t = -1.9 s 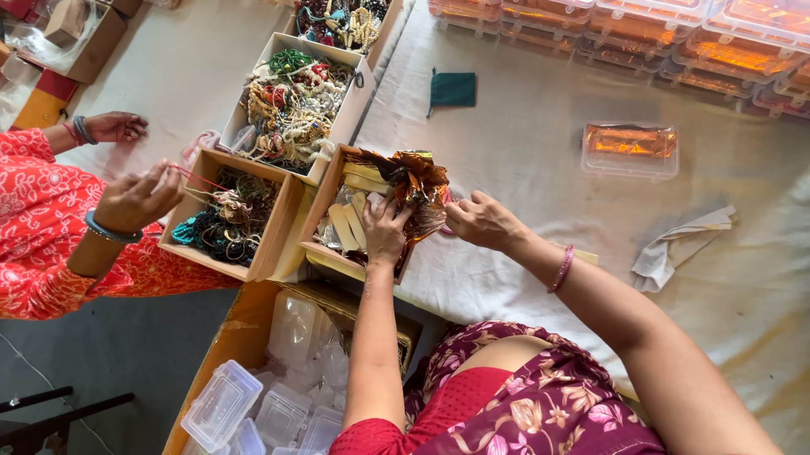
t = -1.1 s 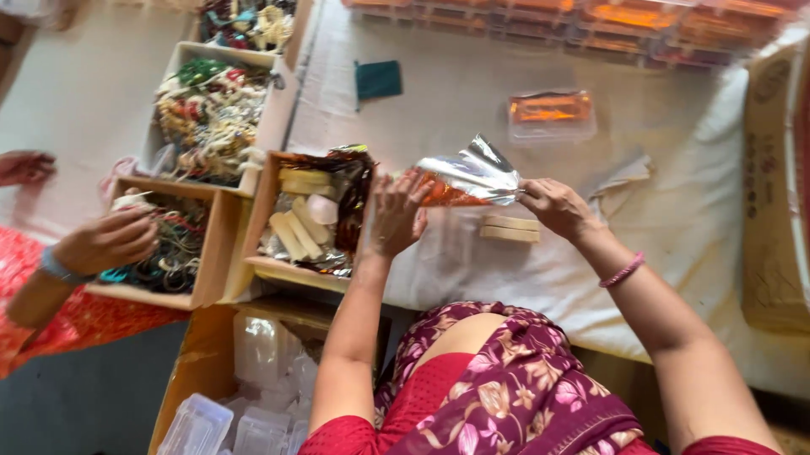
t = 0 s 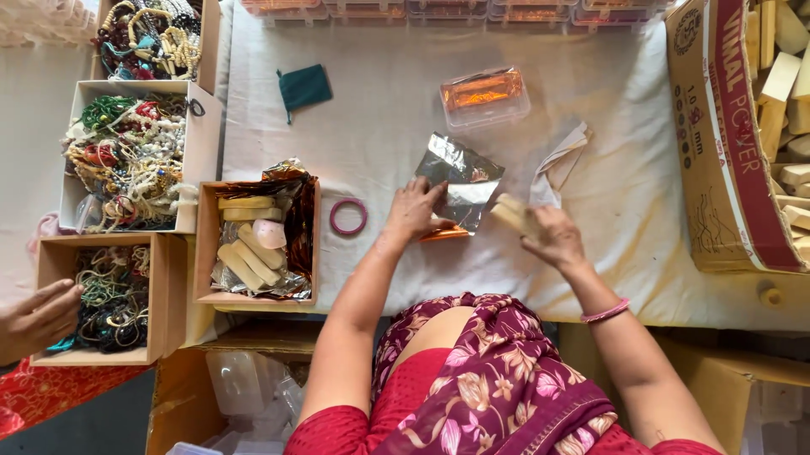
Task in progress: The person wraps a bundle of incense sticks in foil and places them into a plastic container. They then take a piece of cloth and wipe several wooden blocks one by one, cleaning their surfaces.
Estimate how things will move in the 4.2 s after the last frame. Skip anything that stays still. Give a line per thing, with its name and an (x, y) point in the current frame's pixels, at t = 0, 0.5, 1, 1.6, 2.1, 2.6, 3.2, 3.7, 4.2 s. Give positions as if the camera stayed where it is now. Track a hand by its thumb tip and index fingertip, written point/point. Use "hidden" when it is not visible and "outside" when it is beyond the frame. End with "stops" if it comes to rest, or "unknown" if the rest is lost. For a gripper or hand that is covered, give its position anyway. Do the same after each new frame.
bundle of pale wooden sticks: (516, 216) (449, 187) (455, 203) (463, 209) (461, 215) (463, 218) (465, 220) (469, 212) (470, 208)
left hand: (452, 227)/(444, 183) (468, 217)/(440, 184) (445, 232)/(439, 187) (454, 228)/(448, 198) (452, 238)/(445, 198) (452, 238)/(446, 202) (468, 246)/(454, 212) (458, 224)/(447, 222) (457, 216)/(451, 212)
right hand: (523, 238)/(529, 199) (460, 207)/(461, 180) (472, 217)/(461, 188) (482, 242)/(500, 243) (482, 227)/(470, 203) (484, 250)/(485, 223) (492, 230)/(494, 225) (489, 220)/(494, 219) (489, 213)/(494, 212)

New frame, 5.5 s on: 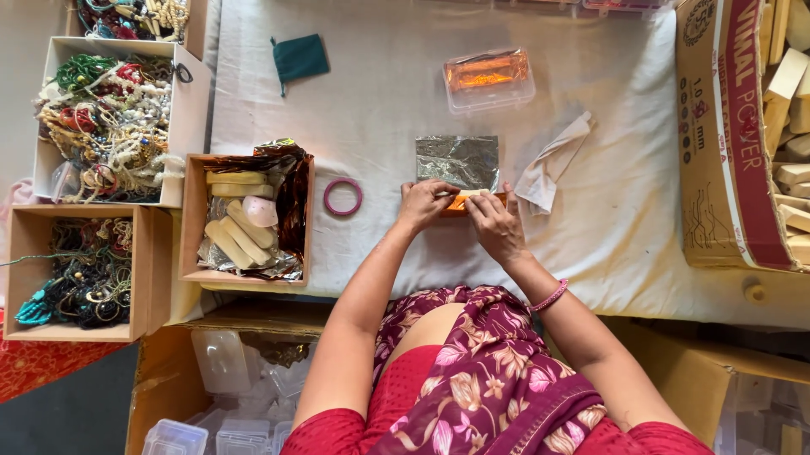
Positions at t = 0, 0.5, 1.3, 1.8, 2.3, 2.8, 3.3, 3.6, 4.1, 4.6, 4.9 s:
left hand: (454, 196)/(456, 192) (445, 177)/(451, 177) (457, 201)/(453, 177) (457, 206)/(455, 179) (457, 208)/(458, 178) (461, 208)/(453, 175) (457, 209)/(454, 164) (456, 208)/(450, 168) (452, 208)/(450, 155) (454, 166)/(453, 160) (452, 169)/(455, 164)
right hand: (474, 212)/(470, 198) (475, 189)/(464, 180) (477, 170)/(470, 169) (467, 197)/(461, 177) (478, 196)/(472, 173) (478, 192)/(475, 174) (474, 185)/(467, 170) (474, 181)/(466, 165) (472, 166)/(466, 159) (460, 156)/(464, 146) (468, 143)/(472, 137)

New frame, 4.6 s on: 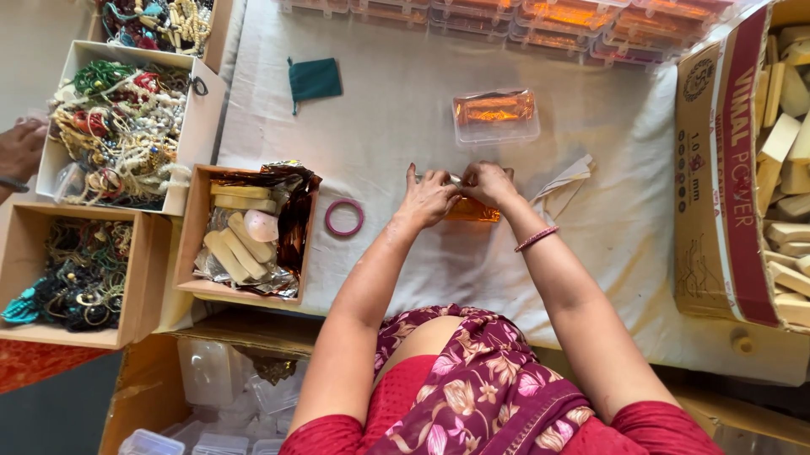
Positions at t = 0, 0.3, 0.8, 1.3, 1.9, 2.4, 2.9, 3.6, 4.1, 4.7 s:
orange and silver foil sheet: (470, 205) (472, 204) (474, 210) (471, 212) (454, 208) (453, 210) (463, 208) (514, 179) (527, 187) (503, 131)
left hand: (457, 198)/(456, 193) (455, 202)/(458, 197) (456, 201)/(466, 192) (456, 198)/(457, 182) (449, 196)/(454, 195) (439, 203)/(446, 202) (444, 212)/(448, 200) (494, 176)/(484, 165) (495, 123)/(484, 136) (489, 160)/(494, 119)
right hand: (463, 189)/(467, 180) (471, 177)/(475, 172) (474, 198)/(473, 192) (473, 201)/(464, 193) (469, 215)/(466, 201) (474, 221)/(468, 199) (477, 219)/(472, 198) (526, 191)/(521, 172) (542, 198)/(533, 180) (523, 137)/(510, 124)

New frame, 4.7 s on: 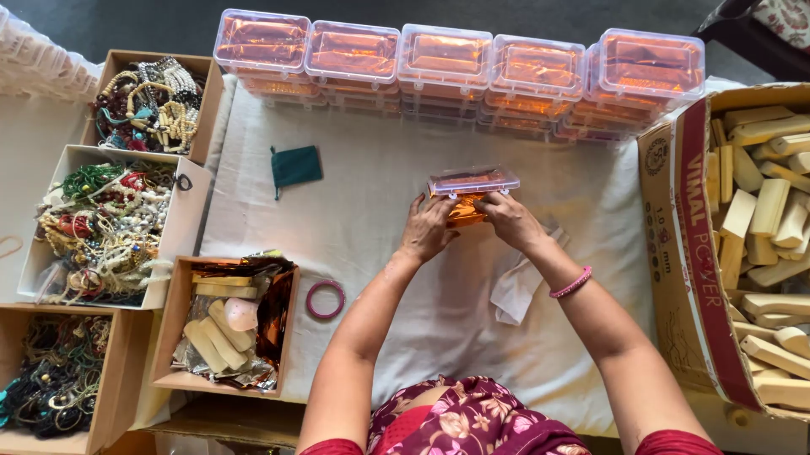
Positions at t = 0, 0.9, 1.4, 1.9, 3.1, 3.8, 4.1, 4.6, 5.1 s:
orange and silver foil sheet: (467, 210) (467, 213) (467, 215) (465, 215) (470, 219) (477, 220) (516, 138) (550, 50) (552, 55)
clear lidded plastic container: (472, 198) (474, 203) (475, 204) (474, 203) (469, 211) (476, 212) (518, 128) (550, 48) (561, 62)
left hand: (457, 236)/(457, 198) (444, 213)/(451, 197) (441, 212)/(454, 199) (436, 212)/(444, 201) (446, 245)/(428, 213) (442, 258)/(429, 226) (439, 255)/(426, 223) (437, 253)/(428, 222) (439, 245)/(432, 216)
right hand: (487, 215)/(473, 203) (479, 213)/(471, 197) (476, 208)/(469, 199) (481, 205)/(478, 192) (503, 232)/(529, 212) (487, 236)/(477, 228) (522, 159)/(518, 151) (551, 73)/(544, 69) (510, 235)/(515, 211)

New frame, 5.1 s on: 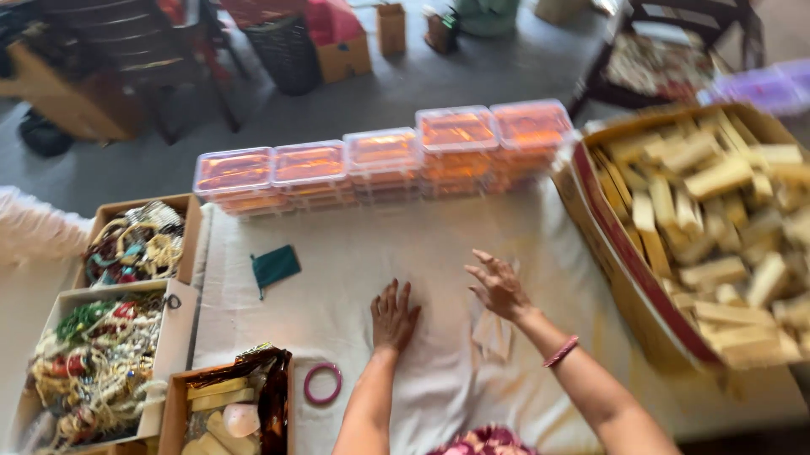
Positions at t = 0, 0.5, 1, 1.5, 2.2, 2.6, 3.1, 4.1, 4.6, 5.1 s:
white wiping cloth: (494, 329) (494, 329) (494, 329) (494, 329) (494, 329) (494, 329) (510, 301) (440, 377) (462, 361) (444, 358)
pale wooden block: hidden hidden hidden hidden hidden (572, 223) (416, 326) (437, 336) (431, 357) (432, 357)
pale wooden block: hidden hidden hidden hidden hidden (617, 236) (457, 373) stops
left hand: (419, 309)/(405, 283) (413, 324)/(396, 306) (426, 348)/(416, 323) (432, 353)/(421, 323) (438, 356)/(427, 325) (444, 357)/(432, 323) (436, 348)/(420, 321) (426, 335)/(448, 336) (419, 346)/(431, 341) (424, 343)/(435, 335)
right hand: (474, 281)/(471, 260) (754, 272)/(759, 268) (676, 283)/(689, 276) (658, 266)/(659, 253) (612, 207)/(632, 193) (573, 238)/(585, 207) (481, 338)/(483, 317) (438, 410)/(428, 366) (471, 343)/(468, 339) (453, 353)/(449, 346)

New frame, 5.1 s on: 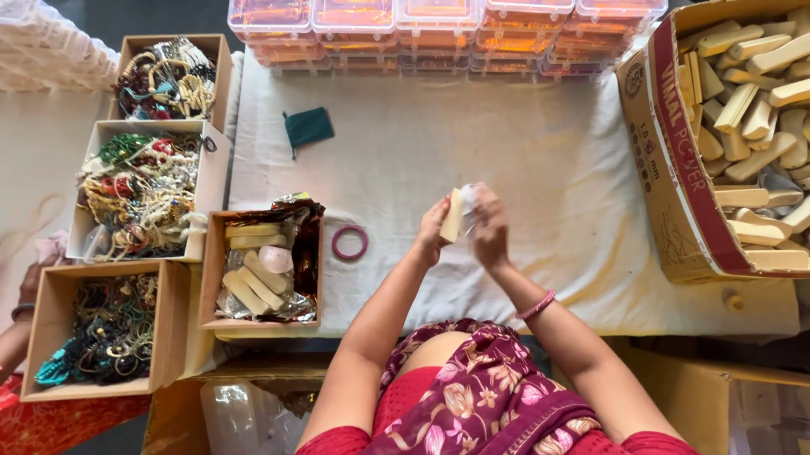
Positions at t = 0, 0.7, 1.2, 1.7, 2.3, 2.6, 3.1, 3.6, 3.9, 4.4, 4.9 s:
white wiping cloth: (470, 202) (461, 205) (470, 195) (449, 224) (482, 196) (470, 204) (469, 195) (457, 206) (451, 212) (435, 212) (439, 208)
pale wooden block: (452, 215) (466, 199) (450, 196) (437, 194) (460, 205) (462, 221) (457, 225) (452, 228) (449, 230) (446, 210) hidden
left hand: (447, 199)/(457, 196) (433, 187)/(471, 185) (441, 186)/(469, 178) (435, 192)/(437, 179) (455, 195)/(466, 194) (464, 208)/(473, 197) (463, 201)/(473, 202) (442, 206)/(456, 193) (442, 210)/(447, 197) (414, 193)/(447, 187) (415, 193)/(454, 191)
right hand: (477, 205)/(473, 200) (451, 217)/(449, 195) (461, 207)/(459, 185) (449, 224)/(450, 200) (496, 182)/(484, 174) (465, 189)/(467, 183) (459, 204)/(460, 193) (432, 220)/(430, 199) (451, 213)/(446, 199) (446, 219)/(440, 199) (442, 215)/(437, 195)

